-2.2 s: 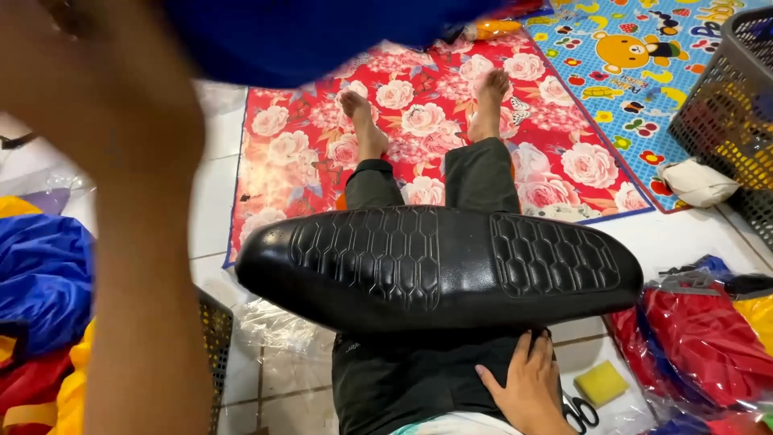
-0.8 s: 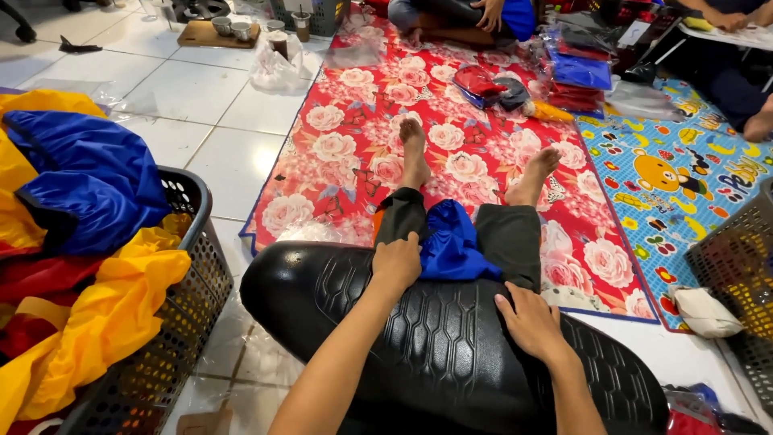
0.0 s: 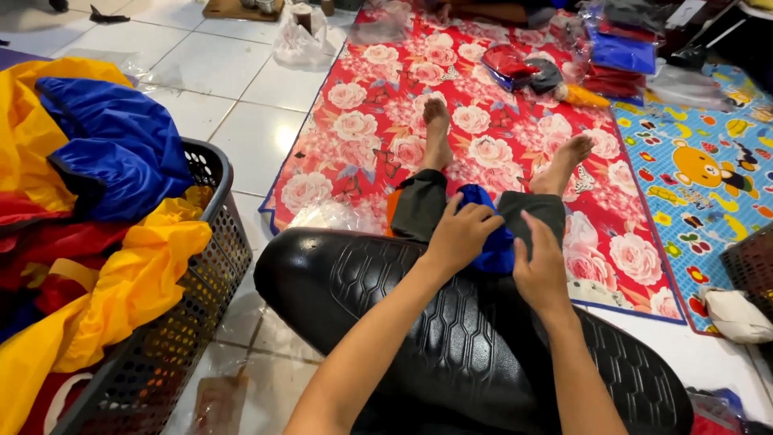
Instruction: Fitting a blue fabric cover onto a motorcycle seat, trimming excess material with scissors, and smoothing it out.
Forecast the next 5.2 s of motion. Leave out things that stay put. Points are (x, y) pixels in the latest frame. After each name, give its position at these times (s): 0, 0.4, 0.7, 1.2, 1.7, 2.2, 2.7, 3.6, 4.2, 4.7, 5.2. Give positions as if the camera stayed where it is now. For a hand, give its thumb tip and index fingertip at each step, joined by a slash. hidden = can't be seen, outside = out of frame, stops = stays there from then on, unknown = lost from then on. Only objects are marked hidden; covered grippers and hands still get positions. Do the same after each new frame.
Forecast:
blue fabric seat cover: (486, 232) (489, 235) (518, 254) (504, 256) (503, 263) (521, 275) (509, 255) (514, 253) (529, 263) (517, 253) (532, 254)
left hand: (489, 221)/(498, 221) (487, 231)/(493, 232) (512, 244)/(519, 255) (494, 252)/(490, 261) (475, 249)/(492, 258) (484, 252)/(476, 271) (478, 217)/(488, 213) (489, 225)/(492, 224) (504, 283)/(498, 265) (456, 201)/(465, 208) (471, 211)/(471, 219)
right hand: (518, 241)/(521, 212) (513, 249)/(511, 244) (565, 259)/(564, 277) (532, 275)/(525, 275) (557, 266)/(545, 283) (646, 273)/(600, 298) (564, 245)/(563, 258) (530, 263)/(537, 268) (589, 252)/(597, 251) (591, 280)/(589, 273) (614, 257)/(613, 256)

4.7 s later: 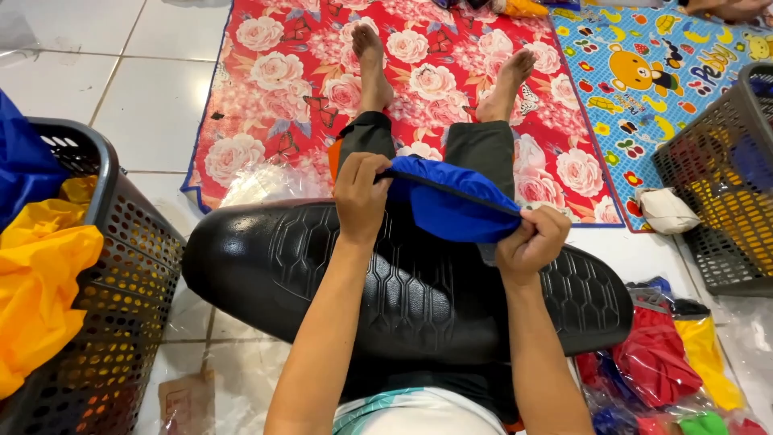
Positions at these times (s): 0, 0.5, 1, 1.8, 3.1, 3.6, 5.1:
blue fabric seat cover: (453, 201) (468, 200) (452, 199) (464, 190) (398, 177) (417, 183) (405, 180)
left hand: (381, 154)/(392, 161) (399, 163)/(400, 173) (413, 170)/(420, 190) (447, 196)/(449, 170) (444, 198)/(427, 217) (429, 194)/(429, 197) (447, 215)/(447, 209)
right hand: (527, 216)/(525, 208) (547, 189)/(546, 188) (477, 201)/(485, 201) (539, 197)/(533, 203) (444, 207)/(447, 214) (466, 204)/(467, 213) (458, 213)/(469, 218)

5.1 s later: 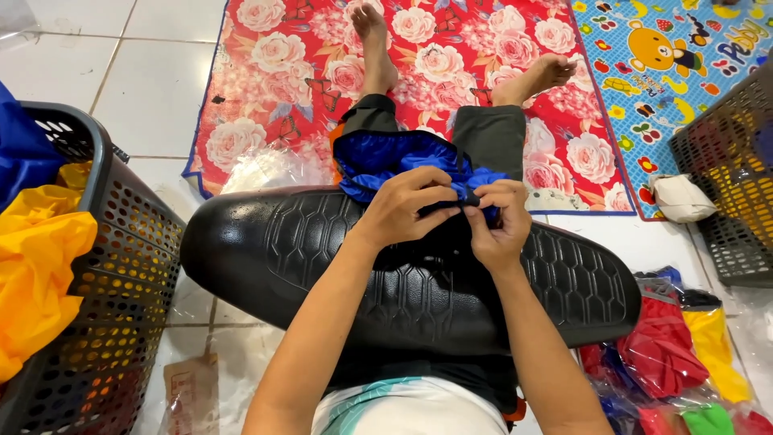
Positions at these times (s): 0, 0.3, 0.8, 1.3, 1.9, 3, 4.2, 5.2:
blue fabric seat cover: (411, 166) (412, 164) (408, 161) (409, 165) (405, 164) (409, 167) (460, 172) (436, 179)
black-handled scissors: hidden hidden hidden hidden hidden hidden (532, 379) (577, 391)
left hand: (454, 204)/(454, 198) (452, 202)/(457, 195) (444, 188)/(448, 210) (435, 178)/(437, 214) (443, 209)/(440, 216) (453, 193)/(458, 182) (458, 185)/(461, 174) (434, 186)/(435, 177)
right hand: (466, 202)/(477, 207) (493, 197)/(495, 190) (485, 192)/(470, 180) (452, 202)/(458, 193) (461, 192)/(457, 194) (462, 191)/(462, 192) (559, 400)/(565, 385) (531, 386)/(528, 384)

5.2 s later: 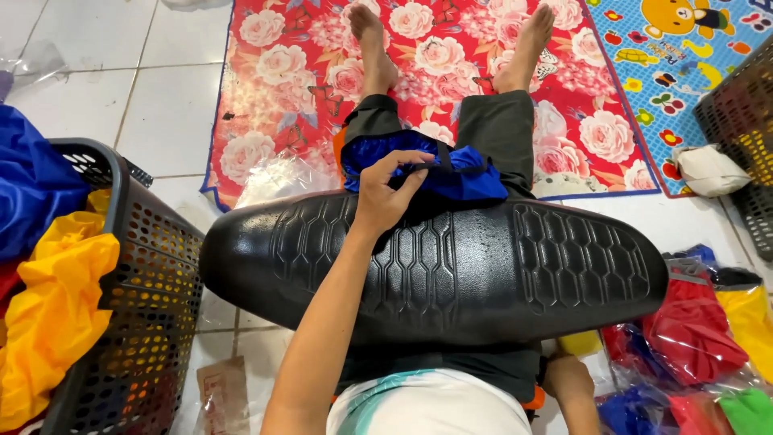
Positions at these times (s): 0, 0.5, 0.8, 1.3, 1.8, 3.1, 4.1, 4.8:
blue fabric seat cover: (425, 167) (396, 166) (396, 172) (394, 160) (395, 159) (392, 160) (392, 158) (382, 155)
black-handled scissors: (601, 375) (630, 382) (509, 231) (451, 199) (452, 197) (463, 191) (443, 208) (451, 191)
left hand: (424, 174)/(423, 164) (409, 168)/(407, 161) (410, 174)/(408, 170) (415, 172)/(413, 169) (416, 175)/(415, 175) (417, 174)/(417, 170) (395, 151)/(402, 146) (415, 165)/(410, 157)
right hand: (554, 373)/(552, 371) (645, 391)/(634, 386) (503, 260)/(521, 240) (445, 219)/(471, 202) (447, 215)/(467, 201) (454, 204)/(471, 196) (438, 220)/(457, 204) (449, 208)/(472, 193)

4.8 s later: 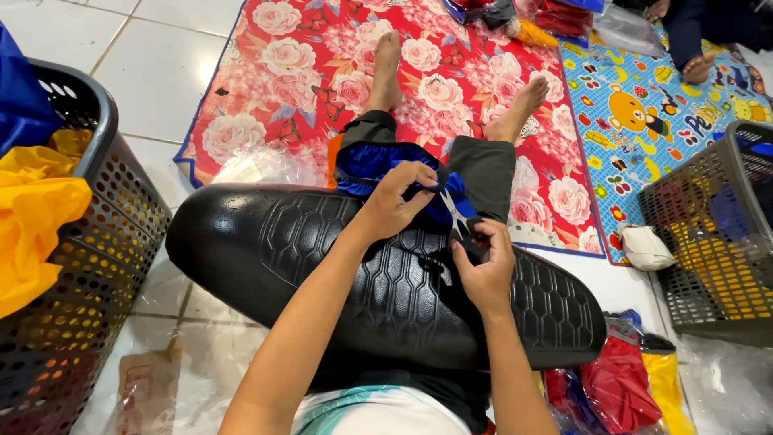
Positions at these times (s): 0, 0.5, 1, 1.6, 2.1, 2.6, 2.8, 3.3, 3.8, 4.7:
left hand: (431, 191)/(431, 182) (431, 191)/(433, 190) (430, 188)/(431, 188) (428, 186)/(431, 187) (415, 181)/(431, 187) (423, 188)/(428, 189) (423, 191)/(430, 191) (436, 201)/(439, 195) (429, 191)/(434, 183) (431, 194)/(435, 189)

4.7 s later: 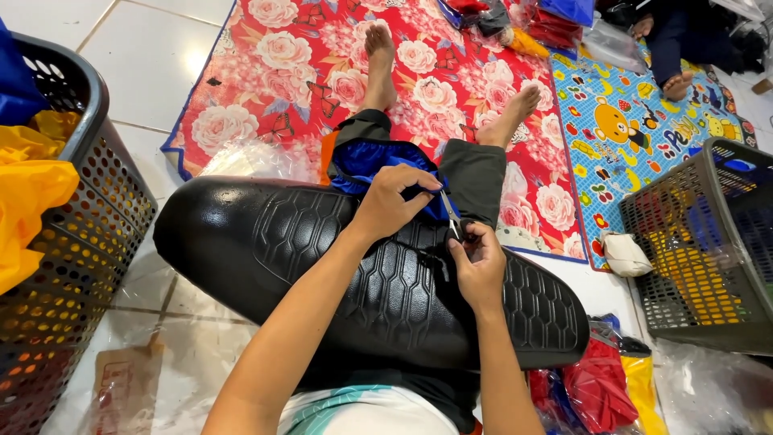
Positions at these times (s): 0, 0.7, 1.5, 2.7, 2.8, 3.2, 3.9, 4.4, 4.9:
blue fabric seat cover: (391, 172) (394, 172) (392, 174) (408, 176) (410, 174) (409, 170) (421, 184) (427, 186) (432, 189)
black-handled scissors: (454, 222) (469, 221) (413, 252) (400, 264) stops
left hand: (429, 194)/(434, 188) (430, 192)/(436, 184) (422, 173)/(427, 161) (423, 180)/(436, 175) (420, 176)/(430, 166) (429, 203)/(422, 201) (425, 185)/(411, 184) (422, 178)/(404, 181) (412, 165)/(388, 191)
right hand: (447, 239)/(462, 230) (456, 236)/(472, 230) (418, 267)/(425, 245) (456, 197)/(463, 201) (463, 197)/(472, 202) (470, 198)/(473, 192) (522, 199)/(488, 224) (525, 197)/(492, 229) (525, 195)/(508, 227)

